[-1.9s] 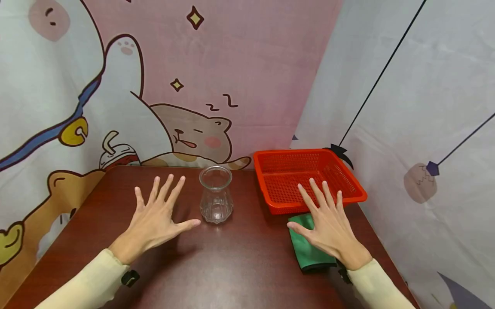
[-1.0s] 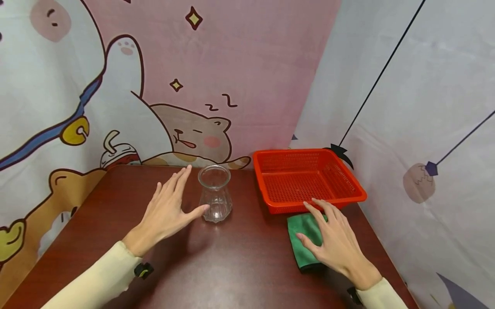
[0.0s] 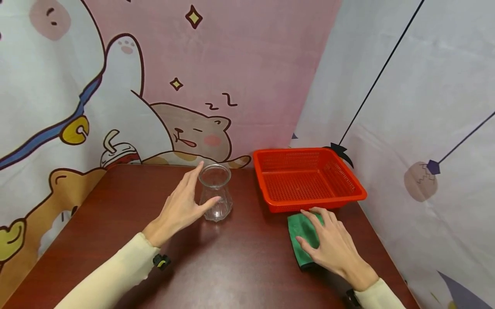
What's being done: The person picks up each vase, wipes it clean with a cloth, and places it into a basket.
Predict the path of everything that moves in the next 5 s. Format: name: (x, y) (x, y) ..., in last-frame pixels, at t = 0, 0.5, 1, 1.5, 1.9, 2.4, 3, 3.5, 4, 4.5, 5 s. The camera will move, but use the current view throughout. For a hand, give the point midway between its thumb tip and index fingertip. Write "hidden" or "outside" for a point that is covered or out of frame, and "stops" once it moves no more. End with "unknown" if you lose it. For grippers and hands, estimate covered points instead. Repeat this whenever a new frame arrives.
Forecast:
green cleaning cloth: (308, 240) (308, 240) (308, 240) (308, 238) (307, 239) (302, 240) (289, 245) (270, 244) (262, 238) (256, 226) (247, 209)
right hand: (305, 226) (309, 226) (308, 229) (309, 227) (308, 232) (298, 240) (285, 250) (270, 251) (264, 240) (258, 220) (251, 200)

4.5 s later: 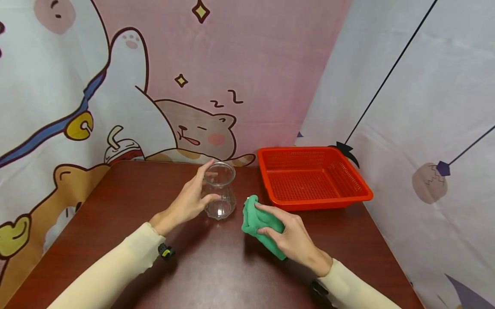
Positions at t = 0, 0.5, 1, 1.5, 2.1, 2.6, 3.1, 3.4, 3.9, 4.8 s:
green cleaning cloth: (262, 227) (253, 210) (243, 197) (238, 199) (237, 204) (239, 213) (240, 216) (240, 216) (240, 217) (235, 203)
right hand: (264, 220) (256, 200) (245, 187) (239, 190) (238, 199) (240, 210) (244, 215) (243, 215) (241, 213) (237, 197)

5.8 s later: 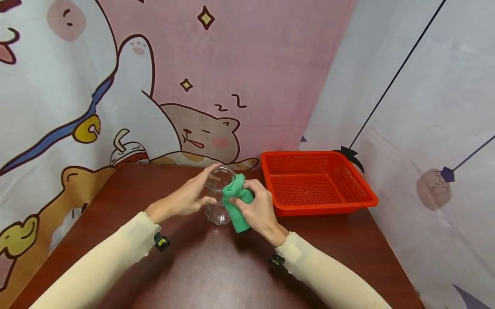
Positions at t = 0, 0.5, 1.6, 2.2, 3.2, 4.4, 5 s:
green cleaning cloth: (237, 202) (236, 203) (238, 218) (241, 226) (241, 227) (238, 217) (236, 208)
right hand: (239, 194) (237, 196) (240, 214) (244, 221) (243, 220) (240, 211) (238, 201)

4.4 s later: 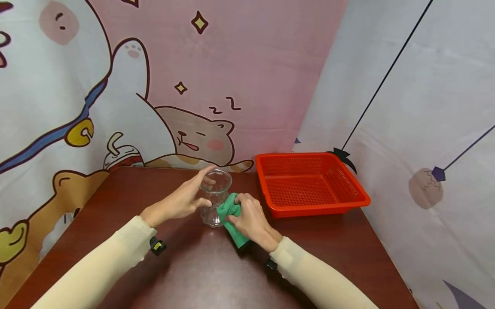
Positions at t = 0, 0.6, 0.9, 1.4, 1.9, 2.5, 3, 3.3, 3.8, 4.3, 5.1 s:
green cleaning cloth: (233, 219) (231, 210) (233, 205) (234, 203) (233, 203) (232, 206) (231, 209) (233, 214) (236, 222) (238, 227) (237, 228)
right hand: (236, 212) (233, 202) (235, 196) (235, 195) (234, 196) (233, 198) (234, 203) (234, 208) (237, 216) (239, 221) (240, 219)

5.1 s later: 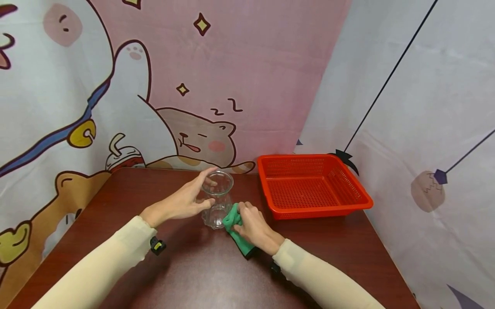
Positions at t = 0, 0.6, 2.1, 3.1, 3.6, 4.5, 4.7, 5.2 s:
green cleaning cloth: (238, 229) (238, 227) (233, 209) (236, 202) (236, 202) (233, 211) (234, 213) (237, 221)
right hand: (241, 221) (240, 220) (235, 202) (239, 194) (238, 195) (235, 204) (236, 207) (238, 216)

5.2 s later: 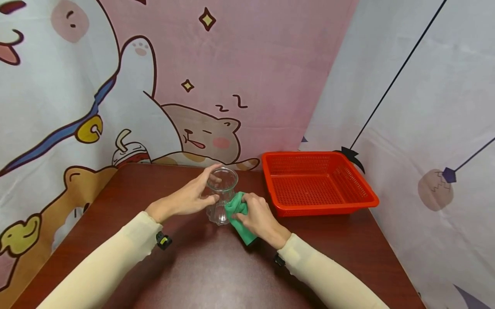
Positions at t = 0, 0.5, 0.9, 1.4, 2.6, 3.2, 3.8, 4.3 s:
green cleaning cloth: (241, 217) (242, 223) (243, 224) (244, 225) (242, 218) (238, 209) (238, 205) (240, 200)
right hand: (242, 213) (242, 218) (244, 218) (245, 217) (243, 211) (240, 202) (239, 197) (242, 191)

